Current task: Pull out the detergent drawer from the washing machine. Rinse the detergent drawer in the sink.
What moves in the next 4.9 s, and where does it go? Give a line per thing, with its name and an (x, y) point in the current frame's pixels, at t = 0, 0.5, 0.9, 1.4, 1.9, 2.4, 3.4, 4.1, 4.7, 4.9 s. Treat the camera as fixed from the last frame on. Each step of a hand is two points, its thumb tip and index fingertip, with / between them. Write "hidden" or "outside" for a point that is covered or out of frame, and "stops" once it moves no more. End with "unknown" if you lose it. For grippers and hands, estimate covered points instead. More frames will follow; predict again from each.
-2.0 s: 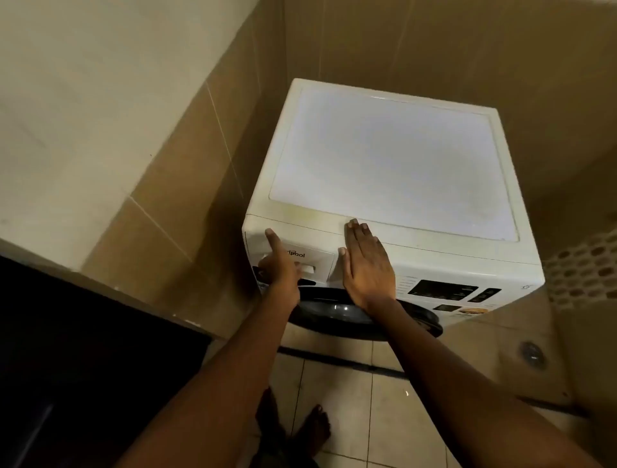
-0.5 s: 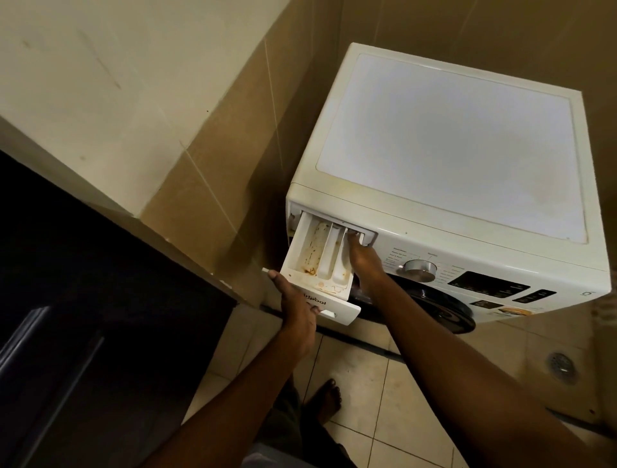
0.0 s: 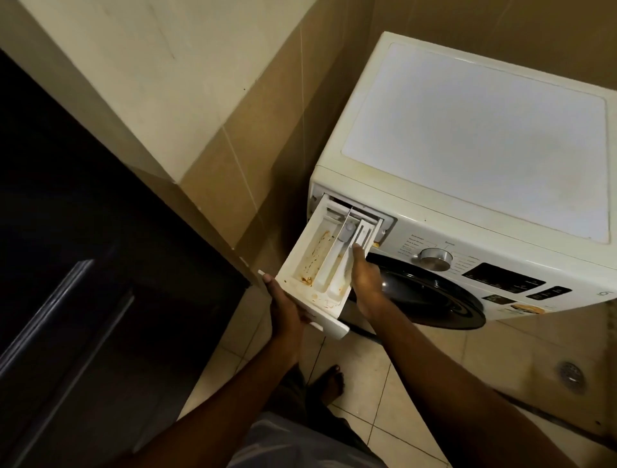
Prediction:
white plastic detergent drawer: (326, 261) (329, 283) (386, 300) (542, 396) outside outside outside outside outside outside
left hand: (271, 271)/(295, 271) (259, 241)/(292, 258) (332, 222)/(356, 247) (528, 279)/(530, 313) outside outside outside outside outside outside
right hand: (353, 245)/(341, 261) (408, 282)/(423, 285) (463, 305)/(452, 309) outside outside outside unknown

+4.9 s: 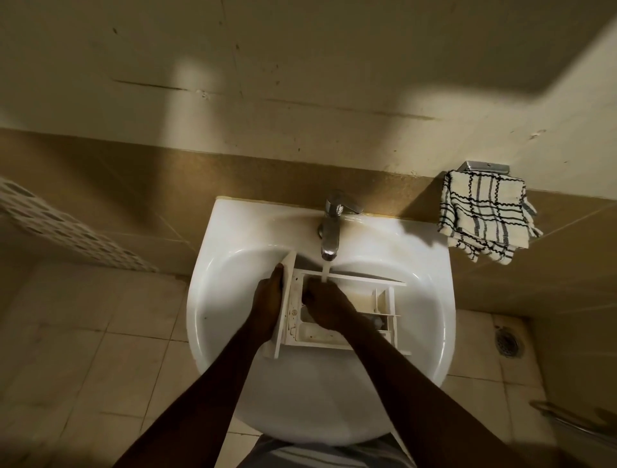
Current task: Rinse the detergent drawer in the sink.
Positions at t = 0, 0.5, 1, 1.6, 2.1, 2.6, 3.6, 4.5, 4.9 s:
white plastic detergent drawer: (337, 311) (338, 312) (336, 311) (336, 313) (338, 312) (341, 311) (342, 313) (364, 315) (367, 316)
left hand: (278, 267)/(297, 282) (279, 267)/(297, 283) (279, 267)/(296, 283) (280, 267)/(296, 280) (279, 268)/(296, 280) (279, 268)/(294, 281) (280, 267)/(295, 281) (302, 274)/(318, 288) (304, 276)/(324, 287)
right hand: (302, 297)/(300, 299) (312, 297)/(308, 298) (342, 302)/(339, 305) (328, 293)/(331, 293) (310, 292)/(314, 292) (306, 287)/(304, 294) (309, 298)/(313, 267) (310, 329)/(315, 296) (314, 285)/(322, 259)

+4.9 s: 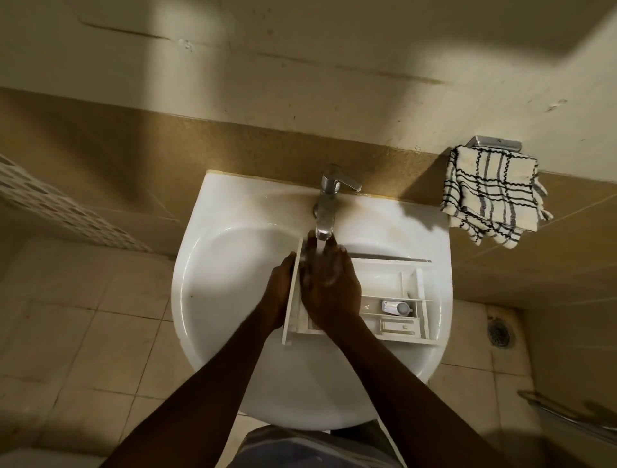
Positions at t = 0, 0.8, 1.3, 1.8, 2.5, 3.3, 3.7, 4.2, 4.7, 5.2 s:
white plastic detergent drawer: (361, 299) (357, 299) (359, 298) (359, 298) (356, 296) (315, 286) stops
left hand: (296, 256)/(316, 268) (296, 254)/(314, 267) (295, 254)/(314, 265) (294, 256)/(311, 266) (295, 257)/(311, 270) (256, 235)/(274, 251) (257, 238)/(273, 253) (257, 243)/(273, 258) stops
right hand: (306, 266)/(316, 239) (300, 316)/(304, 283) (303, 294)/(309, 260) (301, 279)/(306, 247) (298, 311)/(302, 277) (331, 270)/(314, 247) (292, 271)/(288, 244) (308, 276)/(303, 252) (323, 279)/(324, 259) (345, 274)/(345, 257)

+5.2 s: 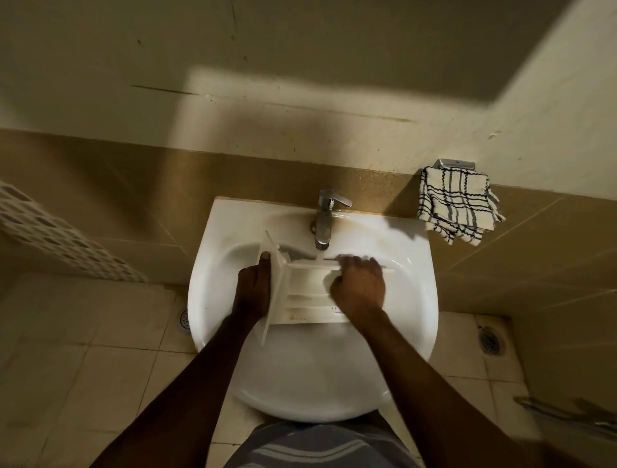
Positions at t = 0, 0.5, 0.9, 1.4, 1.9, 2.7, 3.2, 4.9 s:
left hand: (265, 257)/(280, 269) (265, 256)/(278, 271) (265, 257)/(280, 270) (249, 275)/(262, 282) (273, 280)/(274, 280) stops
right hand: (344, 279)/(342, 265) (351, 279)/(348, 266) (354, 263)/(346, 261) (365, 265)/(367, 275) (365, 294)/(374, 283) (337, 285)/(341, 276) (347, 269)/(345, 271) unknown

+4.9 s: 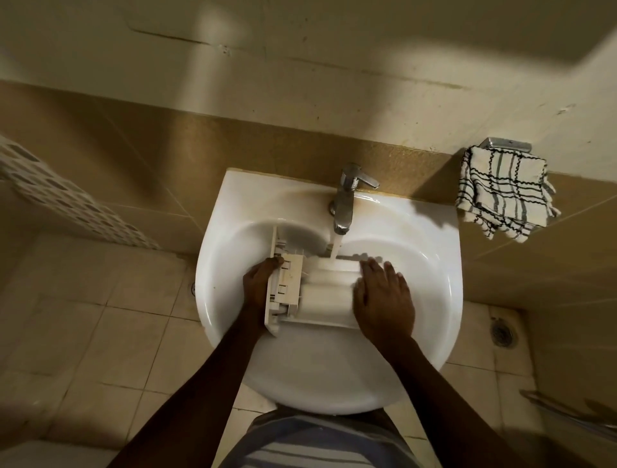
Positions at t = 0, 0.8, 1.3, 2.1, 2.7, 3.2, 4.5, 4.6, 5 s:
white plastic detergent drawer: hidden (331, 292) (330, 292) (330, 292) (365, 294) (380, 287) stops

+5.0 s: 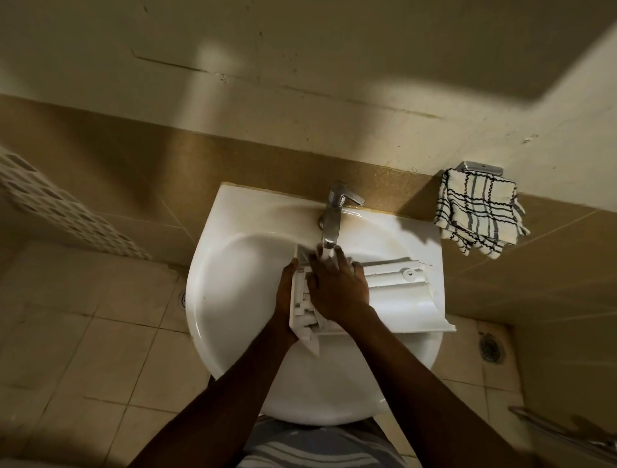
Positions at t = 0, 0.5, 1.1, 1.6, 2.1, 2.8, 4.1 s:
white plastic detergent drawer: (370, 299) (329, 307) (314, 303) (313, 301) (311, 301) (314, 303) (357, 298)
left hand: (302, 265)/(329, 270) (281, 258)/(297, 271) (263, 261)/(271, 271) (264, 259)/(273, 270) (265, 259)/(273, 271) (264, 259)/(274, 271) (336, 244)/(350, 247)
right hand: (310, 275)/(312, 248) (363, 277)/(369, 277) (350, 278)/(352, 279) (340, 312)/(342, 286) (318, 289)/(319, 269) (343, 279)/(345, 274) (366, 271)/(361, 286)

